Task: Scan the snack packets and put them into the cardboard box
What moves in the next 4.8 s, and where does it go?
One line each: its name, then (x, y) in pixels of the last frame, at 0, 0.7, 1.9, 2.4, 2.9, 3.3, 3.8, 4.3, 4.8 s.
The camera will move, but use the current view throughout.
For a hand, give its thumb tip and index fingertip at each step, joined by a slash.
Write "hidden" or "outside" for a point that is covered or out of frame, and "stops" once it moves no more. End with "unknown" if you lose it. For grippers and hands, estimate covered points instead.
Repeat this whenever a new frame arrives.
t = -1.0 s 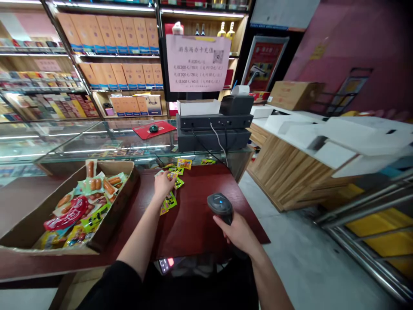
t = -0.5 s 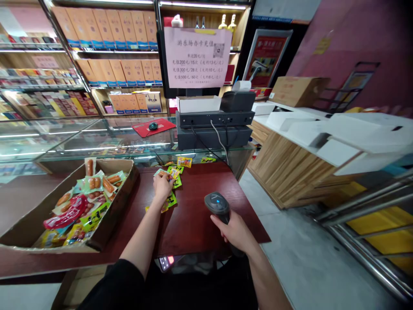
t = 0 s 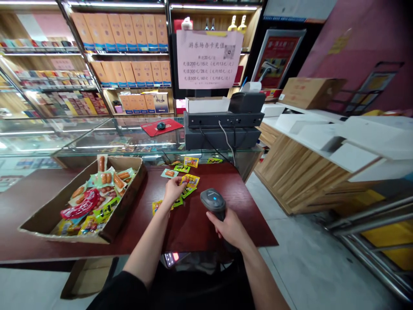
handheld barcode scanner: (214, 202) (211, 198) (192, 192) (221, 200) (229, 204) (224, 206) (218, 208) (219, 209) (214, 203)
green snack packet: (188, 191) (188, 191) (188, 191) (188, 191) (194, 187) (200, 185) (201, 189) (200, 191) (177, 186)
left hand: (187, 184)/(186, 180) (189, 185)/(183, 181) (128, 173)/(123, 170) (187, 186)/(184, 181) (190, 191)/(186, 187) (196, 187)/(195, 181) (198, 185)/(190, 182) (198, 186)/(192, 183) (182, 180)/(175, 177)
right hand: (208, 212)/(212, 216) (205, 209)/(208, 212) (186, 205)/(192, 207) (215, 210)/(220, 216) (222, 214)/(226, 219) (218, 216)/(221, 220) (213, 219)/(216, 220) (214, 220)/(217, 223) (208, 215)/(213, 218)

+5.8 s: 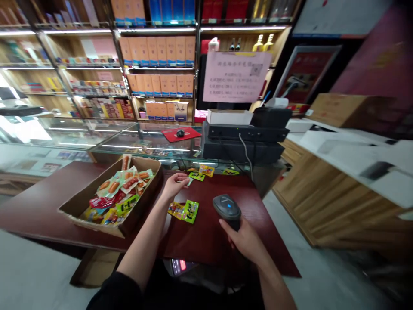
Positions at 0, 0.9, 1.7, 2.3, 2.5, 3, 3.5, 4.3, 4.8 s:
handheld barcode scanner: (227, 209) (246, 217) (231, 219) (233, 220) (233, 220) (230, 216) (207, 203) (252, 219) (256, 224)
green snack packet: (197, 176) (210, 194) (210, 194) (213, 196) (213, 196) (204, 190) (127, 204) hidden hidden
yellow snack packet: (206, 171) (206, 171) (206, 171) (206, 171) (206, 171) (206, 171) (206, 171) (218, 176) (219, 181)
left hand: (192, 179)/(187, 177) (212, 199)/(212, 195) (210, 196)/(203, 194) (214, 197)/(208, 195) (214, 197)/(208, 196) (204, 191)/(197, 189) (136, 167)/(132, 166) (216, 183)/(216, 175) (215, 183)/(215, 181)
right hand: (221, 219)/(226, 224) (240, 225)/(243, 229) (227, 229)/(227, 228) (228, 230)/(228, 231) (227, 230)/(228, 230) (224, 226)/(227, 230) (202, 215)/(207, 219) (245, 227)/(248, 233) (249, 233)/(252, 237)

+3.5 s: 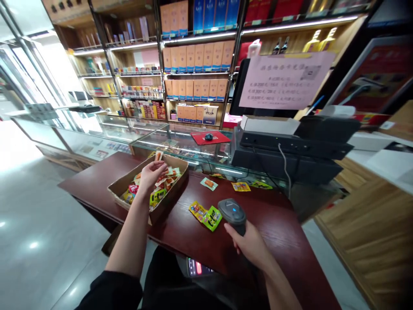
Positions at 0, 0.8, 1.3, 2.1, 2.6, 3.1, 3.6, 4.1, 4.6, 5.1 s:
handheld barcode scanner: (232, 213) (286, 245) (291, 252) (255, 239) (243, 235) (243, 234) (222, 214) (246, 225) (297, 241) (310, 256)
yellow snack packet: (241, 186) (244, 188) (244, 192) (233, 203) (226, 202) (226, 203) (178, 172) hidden hidden hidden
left hand: (169, 164)/(165, 163) (243, 195)/(243, 186) (242, 194)/(242, 191) (238, 207)/(229, 202) (230, 205)/(222, 201) (230, 205)/(223, 201) (180, 171)/(175, 171) (217, 185)/(210, 182) (259, 189)/(265, 184) (259, 194)/(259, 193)
right hand: (226, 224)/(231, 230) (277, 251)/(280, 260) (282, 260)/(284, 266) (249, 250)/(248, 248) (237, 246)/(237, 241) (236, 245)/(237, 241) (216, 226)/(220, 227) (239, 235)/(243, 238) (288, 248)/(287, 250) (301, 263)/(298, 256)

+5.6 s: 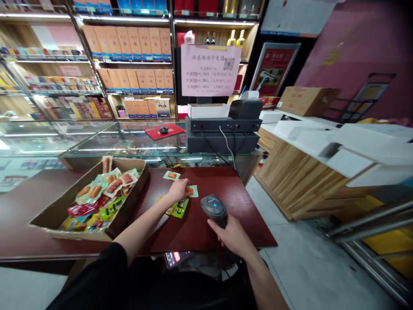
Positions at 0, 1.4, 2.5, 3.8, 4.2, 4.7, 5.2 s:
handheld barcode scanner: (214, 209) (204, 202) (187, 201) (214, 203) (202, 208) (202, 207) (199, 205)
green snack packet: (181, 208) (181, 208) (181, 208) (190, 182) (184, 193) (187, 192) (177, 189)
left hand: (189, 195)/(189, 187) (187, 187)/(182, 184) (148, 174)/(145, 173) (192, 179)/(186, 178) (184, 192)/(180, 191) (184, 190)/(180, 190) (174, 188)/(170, 188)
right hand: (210, 219)/(213, 220) (200, 212)/(202, 212) (182, 214)/(187, 213) (211, 212)/(211, 211) (200, 218)/(200, 216) (199, 217)/(200, 214) (194, 215)/(196, 215)

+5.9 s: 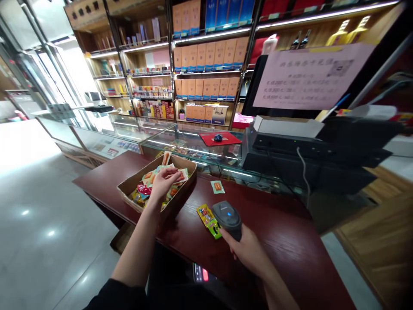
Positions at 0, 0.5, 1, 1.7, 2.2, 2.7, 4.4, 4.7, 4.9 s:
handheld barcode scanner: (227, 218) (269, 239) (270, 245) (272, 255) (269, 253) (260, 242) (270, 255) (269, 259) (266, 258)
green snack packet with pale sausage-print side: (217, 187) (220, 186) (244, 202) (244, 214) (245, 216) (233, 206) hidden hidden hidden
green snack packet: (215, 229) (215, 229) (215, 229) (215, 229) (215, 229) (215, 229) (239, 223) (238, 219) (239, 218)
left hand: (183, 173)/(178, 172) (229, 199)/(226, 189) (242, 209)/(246, 208) (248, 216)/(239, 210) (249, 218)/(240, 211) (236, 207)/(226, 203) (242, 226)/(237, 219) (238, 220)/(237, 216) (238, 220)/(239, 214)
right hand: (222, 229)/(223, 227) (262, 248)/(261, 247) unknown

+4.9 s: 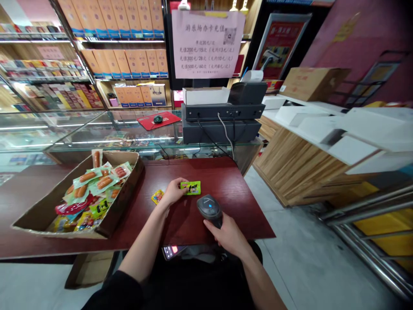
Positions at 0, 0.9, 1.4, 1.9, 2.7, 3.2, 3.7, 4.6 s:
handheld barcode scanner: (210, 209) (209, 206) (179, 192) (155, 189) (184, 190) (203, 199) (219, 206) (221, 208)
green snack packet: (191, 188) (188, 188) (132, 166) (92, 190) (79, 213) stops
yellow snack packet: (158, 196) (158, 196) (158, 196) (158, 196) (162, 200) (170, 199) (195, 191) (199, 192)
left hand: (188, 190)/(188, 185) (186, 190)/(183, 185) (130, 171)/(125, 166) (79, 176)/(75, 173) (161, 196)/(160, 188) (170, 198)/(167, 193) (195, 189)/(191, 188) (200, 189)/(194, 188)
right hand: (206, 219)/(207, 218) (204, 216)/(206, 214) (176, 206)/(181, 207) (151, 204)/(157, 203) (180, 202)/(184, 201) (199, 209)/(202, 209) (213, 216)/(214, 215) (216, 219)/(217, 217)

